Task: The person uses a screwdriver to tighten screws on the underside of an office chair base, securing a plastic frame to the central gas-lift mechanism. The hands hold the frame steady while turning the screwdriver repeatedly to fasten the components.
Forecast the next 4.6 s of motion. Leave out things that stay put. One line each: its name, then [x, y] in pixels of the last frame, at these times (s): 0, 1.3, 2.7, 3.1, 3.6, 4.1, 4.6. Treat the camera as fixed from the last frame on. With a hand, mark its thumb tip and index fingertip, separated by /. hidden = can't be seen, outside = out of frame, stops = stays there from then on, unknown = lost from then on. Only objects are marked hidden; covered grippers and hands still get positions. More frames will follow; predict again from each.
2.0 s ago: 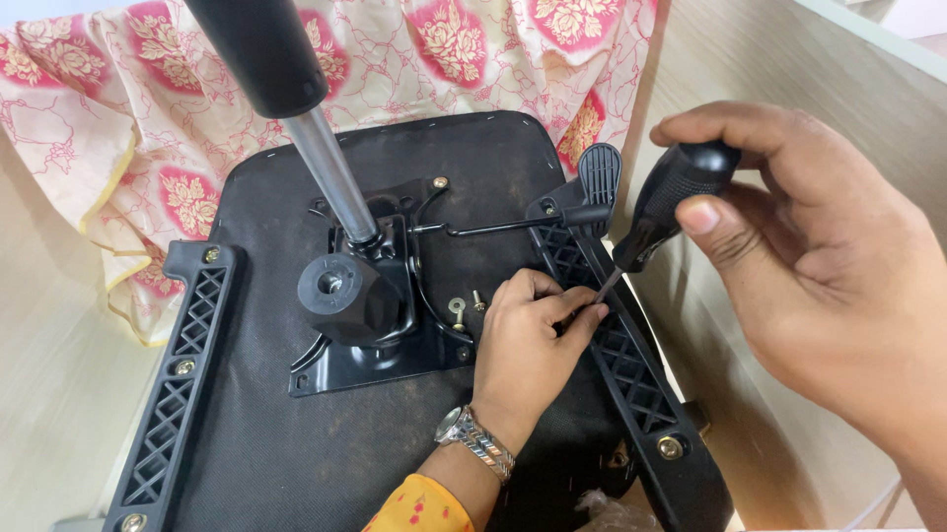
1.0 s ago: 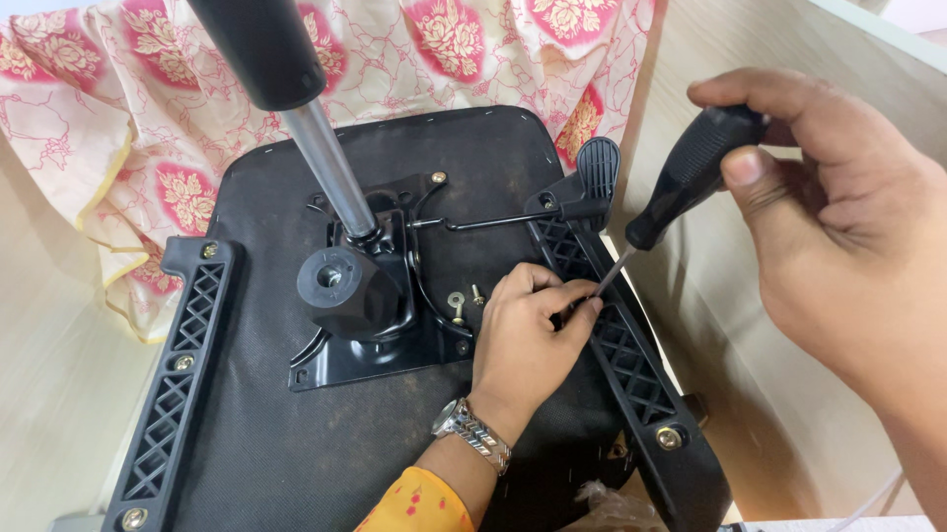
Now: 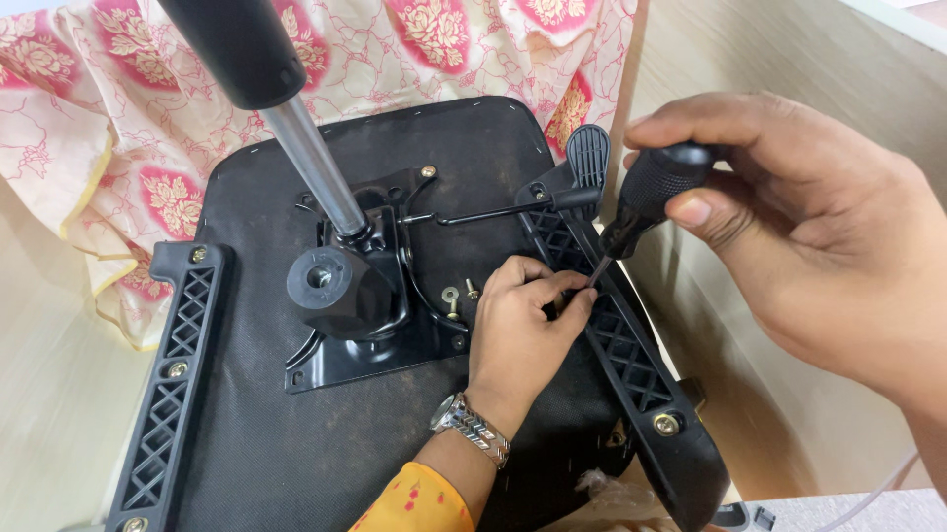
black-handled screwdriver: [642, 204] [635, 214] [630, 214] [632, 216] [636, 206] [623, 220] [641, 208]
right hand: [672, 206]/[649, 134] [639, 218]/[639, 148] [666, 210]/[632, 166] [643, 227]/[641, 166] [660, 221]/[629, 146] [653, 230]/[623, 181] [644, 206]/[649, 146]

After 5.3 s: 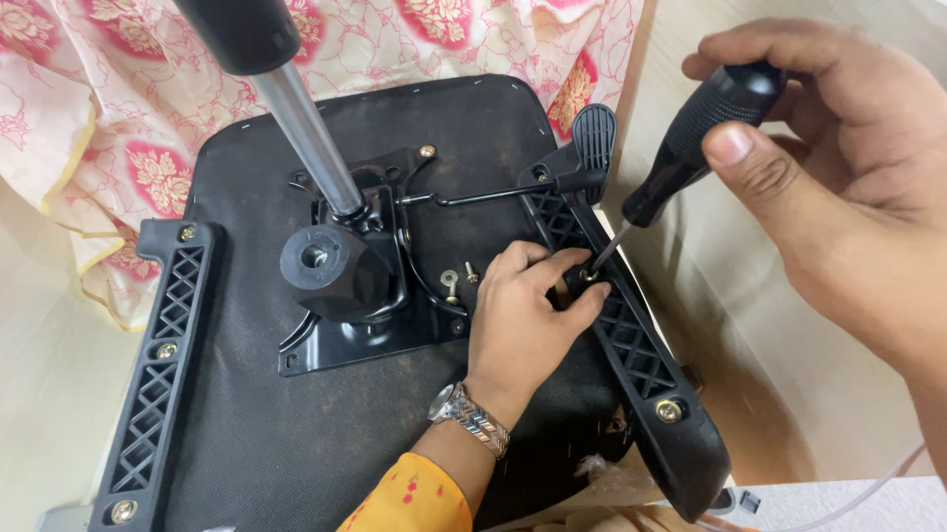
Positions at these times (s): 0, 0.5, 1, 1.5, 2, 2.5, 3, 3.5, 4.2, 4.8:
black-handled screwdriver: [676, 166] [651, 182] [656, 178] [640, 173] [650, 180] [646, 183] [655, 182] [654, 182] [654, 187] [666, 182]
left hand: [604, 289]/[586, 253] [594, 286]/[581, 253] [584, 278]/[586, 261] [595, 282]/[587, 266] stops
right hand: [709, 151]/[720, 64] [702, 158]/[696, 106] [687, 158]/[702, 104] [690, 152]/[663, 91] [652, 180]/[660, 113] [671, 187]/[649, 109] [696, 180]/[654, 117] [682, 169]/[662, 99] [690, 177]/[661, 123] [676, 172]/[690, 92]

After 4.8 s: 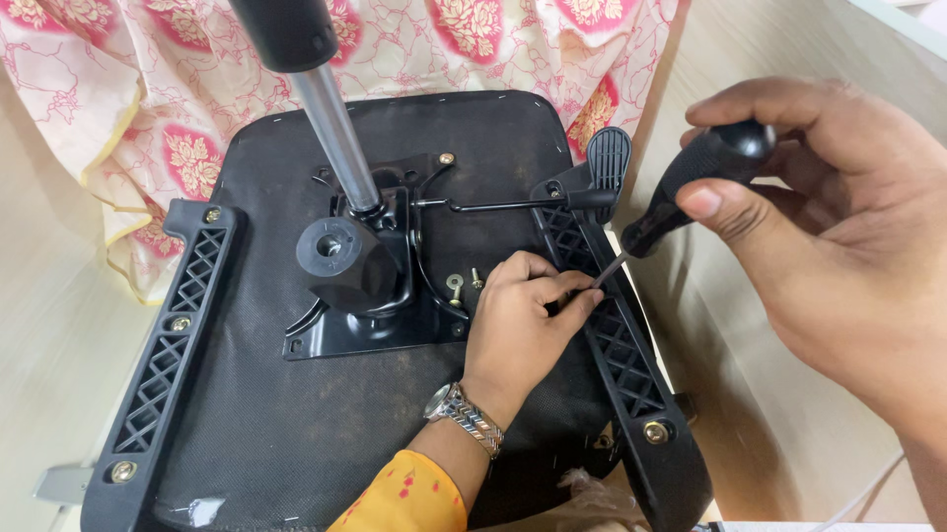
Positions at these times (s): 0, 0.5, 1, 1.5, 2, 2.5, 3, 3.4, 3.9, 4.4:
black-handled screwdriver: [673, 201] [689, 192] [666, 201] [663, 197] [642, 211] [648, 200] [647, 204] [665, 204] [664, 191] [663, 200]
right hand: [683, 192]/[703, 118] [704, 175]/[723, 112] [699, 184]/[689, 135] [703, 177]/[681, 120] [659, 204]/[658, 150] [656, 195]/[669, 120] [677, 194]/[672, 138] [689, 182]/[692, 135] [696, 180]/[703, 104] [683, 184]/[695, 125]

